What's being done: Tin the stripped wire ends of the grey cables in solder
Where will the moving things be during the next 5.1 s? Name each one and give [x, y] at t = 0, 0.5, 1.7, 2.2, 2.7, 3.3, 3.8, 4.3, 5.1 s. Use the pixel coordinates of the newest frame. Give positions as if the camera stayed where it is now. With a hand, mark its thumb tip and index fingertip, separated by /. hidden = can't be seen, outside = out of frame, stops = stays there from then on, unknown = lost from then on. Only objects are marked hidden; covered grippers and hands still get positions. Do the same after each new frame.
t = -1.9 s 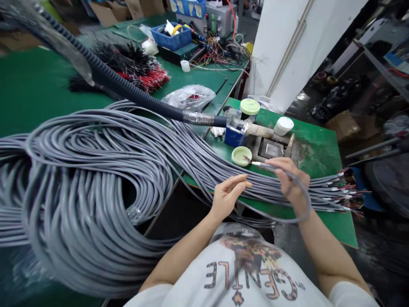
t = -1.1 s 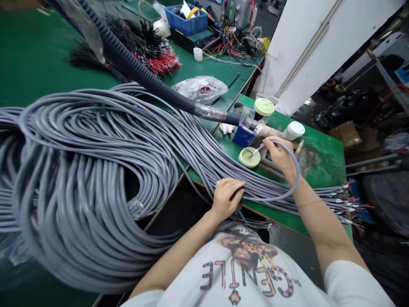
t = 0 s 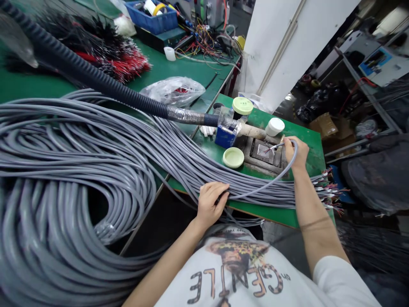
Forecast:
grey cable with stripped wire ends: [294, 156] [307, 162] [275, 214] [273, 215] [277, 224] hidden hidden hidden hidden
grey cable with stripped wire ends: hidden hidden hidden hidden hidden [270, 236] [317, 225] [278, 214] [268, 210]
left hand: [226, 194]/[230, 187] [226, 194]/[229, 187] [258, 192]/[256, 194] [260, 199]/[259, 192] [267, 200]/[266, 206] [273, 209]/[275, 209] [286, 224]/[289, 220] [269, 195]/[265, 196] [263, 189]/[260, 189]
right hand: [286, 139]/[283, 140] [293, 144]/[287, 144] [275, 222]/[275, 220] [271, 221]/[269, 220] [281, 241]/[279, 235] [278, 239]/[271, 234] [321, 229]/[307, 223] [278, 219]/[269, 220] [267, 216]/[261, 217]

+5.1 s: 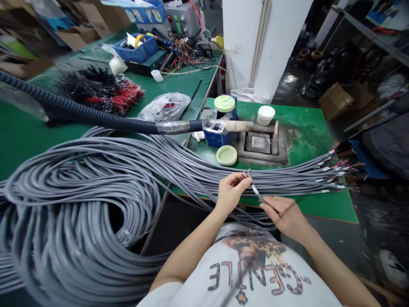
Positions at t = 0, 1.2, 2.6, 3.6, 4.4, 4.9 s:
grey cable with stripped wire ends: [262, 200] [267, 177] [274, 201] [267, 180] [283, 167] [282, 167]
left hand: [252, 180]/[251, 180] [226, 188]/[227, 186] [240, 167]/[240, 168] [227, 194]/[227, 186] stops
right hand: [263, 205]/[259, 207] [230, 148]/[240, 154] [242, 161]/[245, 169] [226, 151]/[230, 152] [264, 136]/[267, 140] [264, 137]/[267, 140]

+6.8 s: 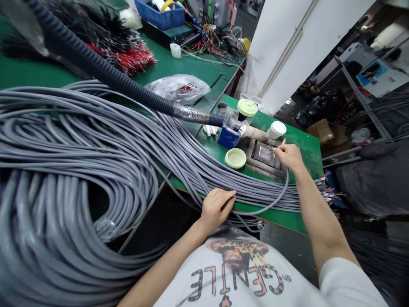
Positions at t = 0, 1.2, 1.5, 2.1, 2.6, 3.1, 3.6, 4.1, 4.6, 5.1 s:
grey cable with stripped wire ends: [286, 182] [285, 194] [280, 213] [278, 214] [271, 218] [264, 219] [265, 222] [261, 222] [258, 214] [286, 209]
left hand: [233, 201]/[237, 194] [242, 192]/[243, 186] [261, 180]/[258, 176] [262, 190]/[259, 178] [267, 203]/[269, 204] [263, 210]/[264, 211] [264, 212]/[262, 211] [258, 210]/[254, 210] [250, 197]/[249, 197] [244, 186]/[248, 181]
right hand: [274, 149]/[276, 155] [272, 158]/[275, 169] [262, 174]/[264, 184] [269, 190]/[267, 170] [269, 189]/[265, 188] [281, 174]/[281, 180] [259, 193]/[263, 203] [261, 192]/[261, 196] [265, 190]/[261, 191] [264, 191]/[259, 182]

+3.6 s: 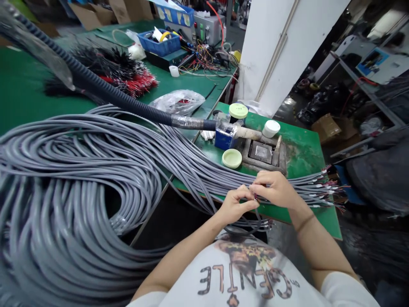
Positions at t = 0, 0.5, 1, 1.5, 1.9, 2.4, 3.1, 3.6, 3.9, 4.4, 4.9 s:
grey cable with stripped wire ends: [258, 212] [254, 212] [251, 206] [274, 196] [274, 161] [264, 163] [295, 155] [288, 157] [298, 167] [258, 199] [261, 205]
left hand: [258, 203]/[256, 203] [251, 202]/[249, 203] [242, 190]/[243, 191] [235, 179]/[240, 175] [213, 194]/[215, 188] [211, 197]/[213, 191] [219, 193]/[222, 189] [220, 191]/[223, 186] [224, 191]/[227, 185] [253, 192]/[257, 190] [257, 195]/[259, 202]
right hand: [249, 185]/[255, 194] [251, 184]/[252, 188] [255, 181]/[252, 183] [254, 182]/[247, 174] [248, 147]/[244, 145] [239, 148]/[236, 147] [277, 143]/[275, 141] [273, 144]/[271, 142] [278, 154]/[274, 149] [267, 210]/[258, 208] [270, 214]/[261, 209]

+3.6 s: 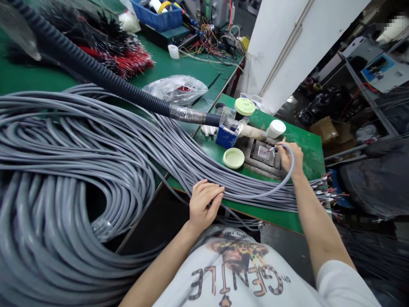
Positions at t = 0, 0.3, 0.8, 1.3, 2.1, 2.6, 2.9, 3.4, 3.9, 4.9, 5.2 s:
grey cable with stripped wire ends: [293, 162] [307, 177] [262, 208] [265, 215] [265, 223] hidden hidden hidden hidden hidden hidden
grey cable with stripped wire ends: hidden hidden hidden hidden hidden hidden [304, 227] [292, 216] [282, 212] [278, 206] [275, 205]
left hand: [221, 195]/[224, 191] [225, 197]/[230, 191] [259, 201]/[262, 198] [263, 206]/[264, 211] [271, 208]/[270, 221] [275, 222]/[277, 214] [282, 223]/[280, 222] [278, 206]/[277, 204] [269, 193]/[268, 193] [270, 193]/[272, 193] [268, 188]/[269, 184]
right hand: [278, 147]/[276, 144] [286, 160]/[282, 154] [270, 219]/[261, 217] [272, 223]/[264, 219] [269, 235]/[260, 231] [285, 257]/[279, 246] [301, 228]/[289, 220] [290, 219]/[280, 216] [280, 214]/[271, 215] [274, 209]/[268, 210] [272, 208]/[266, 208]

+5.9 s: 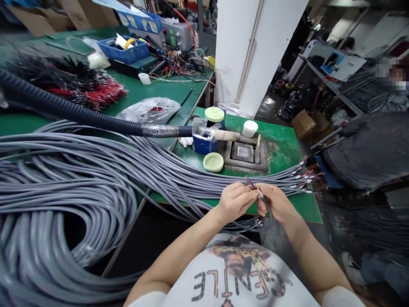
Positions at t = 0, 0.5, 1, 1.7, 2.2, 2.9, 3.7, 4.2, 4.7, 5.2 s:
grey cable with stripped wire ends: [268, 207] [266, 207] [261, 206] [254, 190] [251, 181] [267, 170] [268, 172] [252, 177] [255, 173] [267, 171]
left hand: [254, 197]/[258, 197] [254, 197]/[259, 197] [251, 196]/[255, 195] [206, 187]/[206, 187] [216, 198]/[217, 196] stops
right hand: [258, 187]/[249, 194] [257, 189]/[254, 189] [253, 185]/[250, 188] [223, 160]/[229, 166] [214, 157]/[218, 158] [242, 148]/[246, 150] [247, 149]/[250, 152] [217, 154]/[221, 155] [223, 152]/[228, 153] [248, 149]/[252, 150]

